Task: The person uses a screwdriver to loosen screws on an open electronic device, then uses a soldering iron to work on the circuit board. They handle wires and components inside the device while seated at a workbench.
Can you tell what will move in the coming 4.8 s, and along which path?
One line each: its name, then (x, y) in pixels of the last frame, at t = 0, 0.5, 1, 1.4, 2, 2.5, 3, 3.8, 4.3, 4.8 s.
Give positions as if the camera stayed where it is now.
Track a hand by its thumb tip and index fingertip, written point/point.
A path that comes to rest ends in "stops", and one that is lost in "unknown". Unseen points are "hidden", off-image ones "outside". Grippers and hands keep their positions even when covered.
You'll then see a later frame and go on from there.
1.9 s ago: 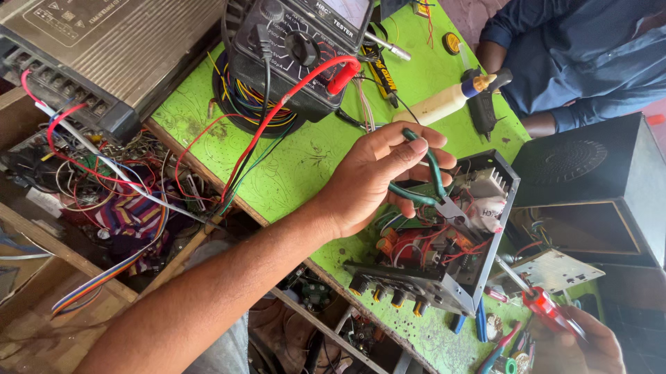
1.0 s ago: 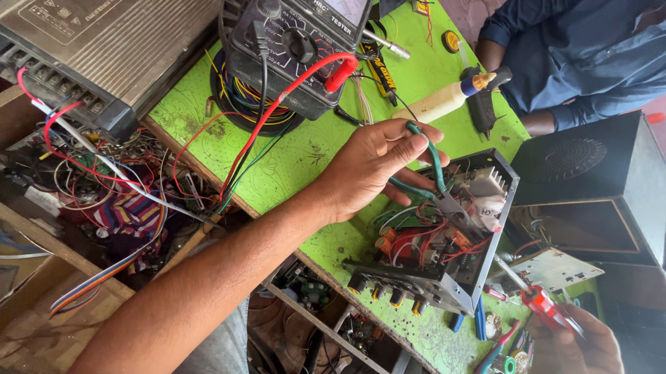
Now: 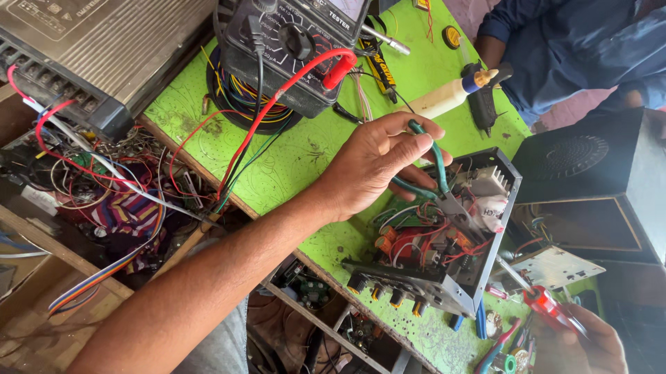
green-handled pliers: (440, 192) (438, 195) (436, 198) (439, 198) (454, 211) (464, 215) (464, 222) (454, 217) stops
red-handled screwdriver: (538, 297) (537, 297) (530, 291) (536, 288) (542, 303) (546, 314) (561, 319) (550, 314) (566, 322) (553, 309)
open black amplifier chassis: (443, 236) (443, 236) (443, 237) (446, 239) (481, 259) (499, 271) (499, 273) (489, 269) (481, 270) (468, 265)
left hand: (423, 140)/(439, 137) (405, 120)/(416, 131) (390, 110)/(400, 139) (398, 114)/(406, 140) (419, 125)/(423, 144) (410, 138)/(451, 142) (388, 136)/(448, 152) (381, 133)/(432, 151) (385, 136)/(428, 155) (377, 133)/(422, 156)
right hand: (564, 329)/(570, 320) (571, 329)/(570, 319) (597, 332)/(555, 299) (580, 334)/(579, 316) (597, 358)/(586, 327) (608, 357)/(581, 325) (618, 368)/(601, 338) (625, 371)/(588, 330) outside/(624, 344) (606, 370)/(604, 340)

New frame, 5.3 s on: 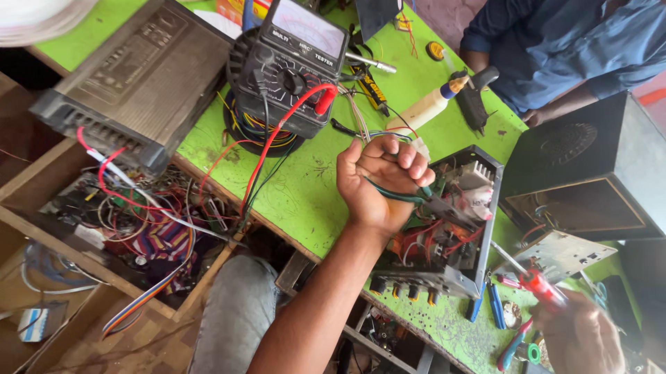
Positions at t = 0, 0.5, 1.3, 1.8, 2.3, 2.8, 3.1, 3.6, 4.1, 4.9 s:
green-handled pliers: (425, 198) (411, 182) (414, 182) (416, 183) (418, 186) (412, 183) (412, 184) (431, 193) (444, 205) (432, 207)
red-handled screwdriver: (533, 280) (534, 279) (538, 283) (538, 283) (535, 281) (535, 283) (534, 285) (535, 276) (558, 278) (536, 274)
open black amplifier chassis: (442, 228) (426, 208) (424, 208) (424, 207) (430, 212) (424, 207) (424, 205) (452, 215) (472, 237) (455, 236)
left hand: (356, 140)/(389, 160) (357, 142)/(376, 138) (394, 152)/(393, 144) (398, 163)/(399, 142) (400, 168)/(394, 143) (379, 152)/(383, 135) (367, 142)/(387, 144) (375, 139)/(394, 144) (389, 150)/(405, 155) (375, 151)/(393, 154)
right hand: (597, 310)/(555, 290) (573, 307)/(568, 298) (577, 312)/(570, 302) (574, 311)/(569, 301) (573, 305)/(562, 293) (577, 308)/(563, 296) (587, 306)/(560, 291) (590, 298)/(556, 290) (602, 316)/(607, 290) (598, 301)/(563, 278)

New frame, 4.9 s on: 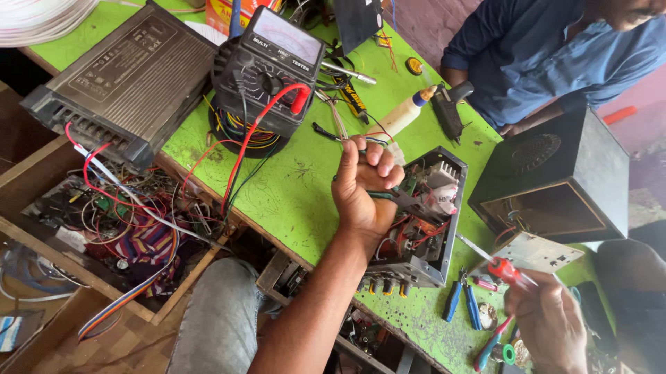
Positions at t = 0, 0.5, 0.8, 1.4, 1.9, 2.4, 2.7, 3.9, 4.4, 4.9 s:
green-handled pliers: (395, 197) (388, 196) (391, 195) (394, 196) (412, 201) (487, 239) (513, 252) (406, 203) stops
red-handled screwdriver: (499, 267) (498, 267) (493, 270) (471, 249) hidden hidden hidden (480, 226) (495, 233) (511, 276)
open black amplifier chassis: (416, 223) (409, 222) (411, 221) (415, 223) (428, 229) (467, 253) (455, 255) (433, 229) stops
left hand: (343, 145)/(361, 149) (340, 145)/(359, 148) (341, 144)/(360, 148) (343, 145)/(361, 149) (365, 150)/(381, 154) (484, 193)/(486, 193) (543, 223)/(540, 219) (351, 148)/(368, 155) (348, 147)/(365, 151) (356, 145)/(373, 150)
right hand: (554, 290)/(524, 270) (556, 293)/(532, 269) (544, 297)/(524, 274) (483, 278)/(486, 260) (475, 248)/(460, 237) (490, 268)/(479, 258) (487, 271)/(476, 258) (486, 251)/(489, 244) (501, 255)/(515, 251) (552, 306)/(557, 295)

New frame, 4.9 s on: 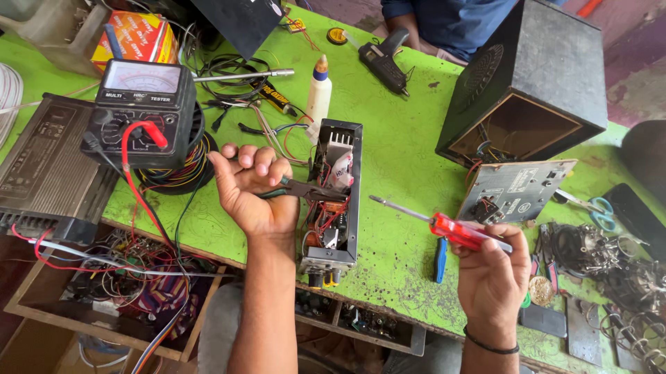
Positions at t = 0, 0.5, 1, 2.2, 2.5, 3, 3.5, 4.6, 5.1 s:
green-handled pliers: (289, 188) (290, 187) (287, 186) (255, 195) (251, 198) (260, 196) (325, 200) (417, 206) (409, 207)
red-handled screwdriver: (441, 224) (431, 225) (440, 206) (451, 214) (456, 212) hidden hidden (421, 172) (421, 172)
open black amplifier chassis: (332, 202) (333, 201) (333, 203) (309, 210) (307, 210) (316, 208) (360, 216) (364, 229) (359, 228)
left hand: (208, 159)/(230, 155) (208, 158)/(230, 156) (206, 158)/(228, 155) (187, 164)/(211, 161) (186, 166)/(210, 163) (190, 165)/(214, 161) (282, 150)/(301, 152) (434, 173)/(438, 177) (424, 172)/(429, 176)
right hand: (492, 242)/(495, 229) (481, 240)/(481, 228) (491, 220)/(485, 203) (485, 240)/(478, 215) (485, 234)/(481, 227) (401, 206)/(400, 190) (413, 211)/(399, 207) (416, 250)/(405, 237) (410, 252)/(402, 240)

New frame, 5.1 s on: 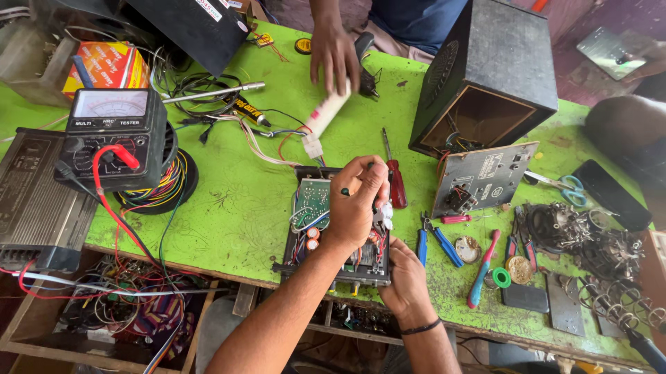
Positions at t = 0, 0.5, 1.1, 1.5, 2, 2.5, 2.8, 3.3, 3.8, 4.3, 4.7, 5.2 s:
green-handled pliers: (373, 201) (361, 201) (350, 201) (371, 209) (413, 211) (487, 204) (501, 204) (502, 202) (429, 230) (397, 215) stops
open black amplifier chassis: (338, 228) (330, 221) stops
left hand: (382, 167)/(388, 170) (360, 160)/(367, 162) (332, 152)/(340, 158) (358, 158)/(364, 162) (408, 161)/(414, 166) (511, 186)/(513, 180) (518, 188)/(529, 175) (511, 178)/(526, 168) (325, 332)/(326, 318) (233, 274)/(233, 266) (291, 230)/(283, 225) (300, 235)/(289, 235)
right hand: (388, 245)/(379, 235) (382, 237)/(370, 230) (411, 244)/(417, 228) (432, 242)/(435, 243) (445, 245)/(450, 243) (492, 226)/(489, 218) (502, 227)/(503, 217) (487, 229)/(490, 219) (435, 253)/(440, 247) (394, 227)/(403, 222) (354, 248)/(355, 232) (356, 254)/(367, 233)

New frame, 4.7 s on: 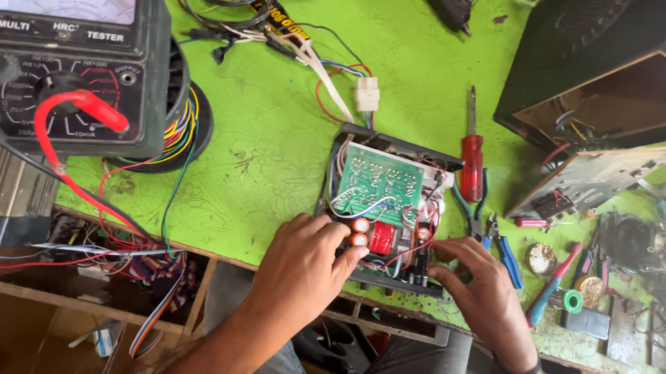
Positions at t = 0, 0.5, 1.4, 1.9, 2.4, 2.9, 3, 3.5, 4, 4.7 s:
small board with orange capacitors and red coil: (373, 237) (368, 235) (368, 237) (370, 242) (371, 246) (376, 250) (377, 249) (379, 246) stops
left hand: (364, 251)/(350, 239) (370, 252)/(353, 250) (370, 255)/(354, 251) (368, 272)/(356, 254) (346, 245)/(337, 240) (339, 238)/(332, 226) (338, 248)/(333, 234) (324, 267)/(332, 263) (322, 266)/(330, 268) (320, 275)/(341, 252)
right hand: (432, 272)/(434, 246) (440, 286)/(455, 255) (426, 298)/(447, 267) (385, 279)/(403, 245) (385, 286)/(398, 249) (376, 296)/(382, 244) (375, 293)/(381, 243) (375, 281)/(385, 236) (375, 287)/(383, 235) (373, 293)/(384, 245)

